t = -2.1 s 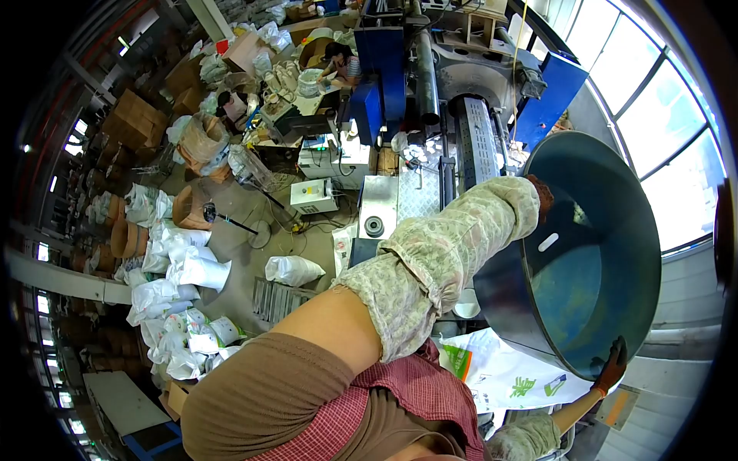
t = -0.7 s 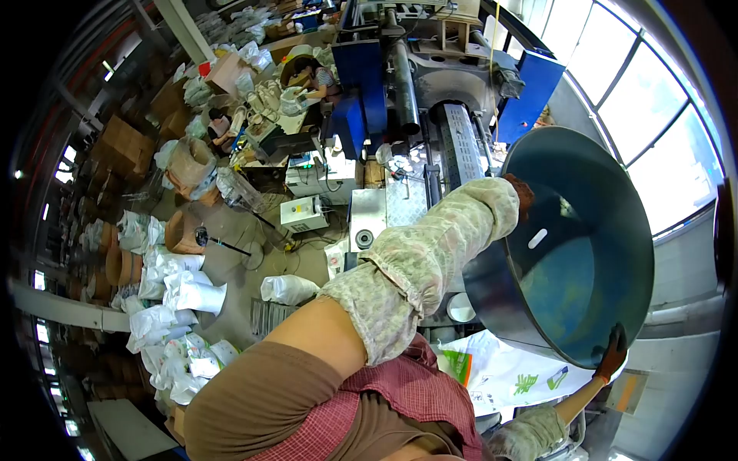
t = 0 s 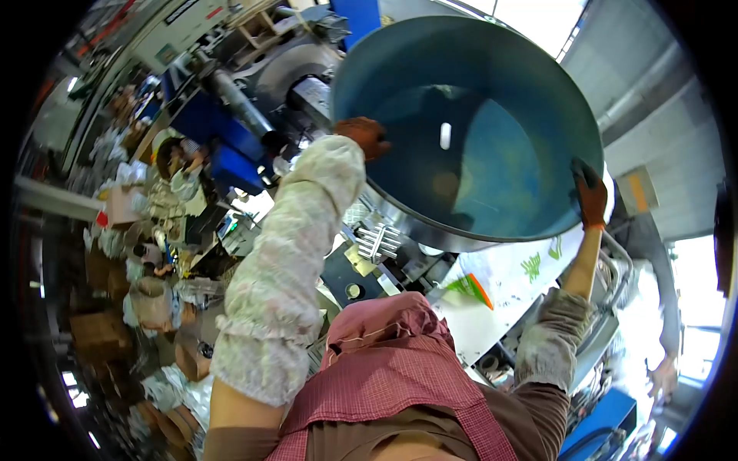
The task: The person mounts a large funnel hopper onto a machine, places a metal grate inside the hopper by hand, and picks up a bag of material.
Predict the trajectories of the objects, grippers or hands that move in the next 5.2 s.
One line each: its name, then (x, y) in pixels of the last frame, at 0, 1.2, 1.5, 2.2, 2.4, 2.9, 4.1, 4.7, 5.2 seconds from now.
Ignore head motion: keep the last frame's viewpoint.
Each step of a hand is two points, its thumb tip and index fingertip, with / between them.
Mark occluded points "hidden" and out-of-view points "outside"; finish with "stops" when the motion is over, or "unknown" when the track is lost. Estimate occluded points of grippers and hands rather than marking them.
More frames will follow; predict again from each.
metal rod grate: (378, 242) (378, 242) (378, 242) (378, 242) (378, 242) (366, 229) (350, 245) (297, 187) (586, 109)
left hand: (387, 146)/(378, 139) (393, 153)/(388, 147) (386, 127)/(389, 118) (383, 259)/(381, 247) (372, 250)/(377, 242) (381, 249)/(388, 244) (364, 267)/(354, 256) (270, 201)/(288, 173) (510, 91)/(516, 104)
right hand: (578, 174)/(581, 163) (580, 174)/(581, 163) (581, 174)/(582, 163) (578, 174)/(575, 163) (578, 173)/(577, 163) (579, 178)/(576, 169) (573, 176)/(571, 169) (572, 179)/(577, 168) (564, 181)/(570, 173)

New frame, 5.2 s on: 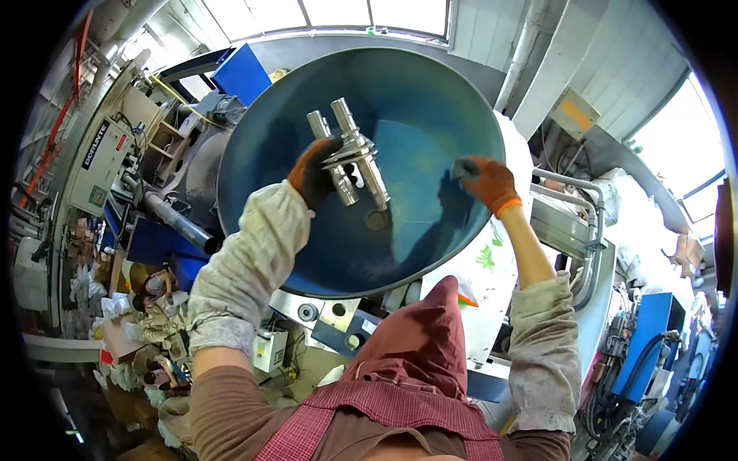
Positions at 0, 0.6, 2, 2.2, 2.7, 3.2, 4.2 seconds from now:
metal rod grate: (349, 153) (353, 178) (378, 190) (379, 189) (429, 199) hidden hidden
white woven bag with green and orange print: (482, 256) (482, 256) (482, 256) (482, 256) (482, 256) (482, 256) (526, 188)
left hand: (337, 139)/(359, 141) (361, 156)/(382, 156) (380, 222)/(373, 206) (383, 223)/(376, 206) (415, 202)/(419, 191) (381, 317)/(387, 276) (424, 276)/(412, 261)
right hand: (458, 179)/(463, 165) (403, 199)/(400, 201) (454, 198)/(454, 180) (453, 193)/(451, 177) (456, 196)/(460, 173) (493, 245)/(539, 235) (575, 233)/(562, 238)

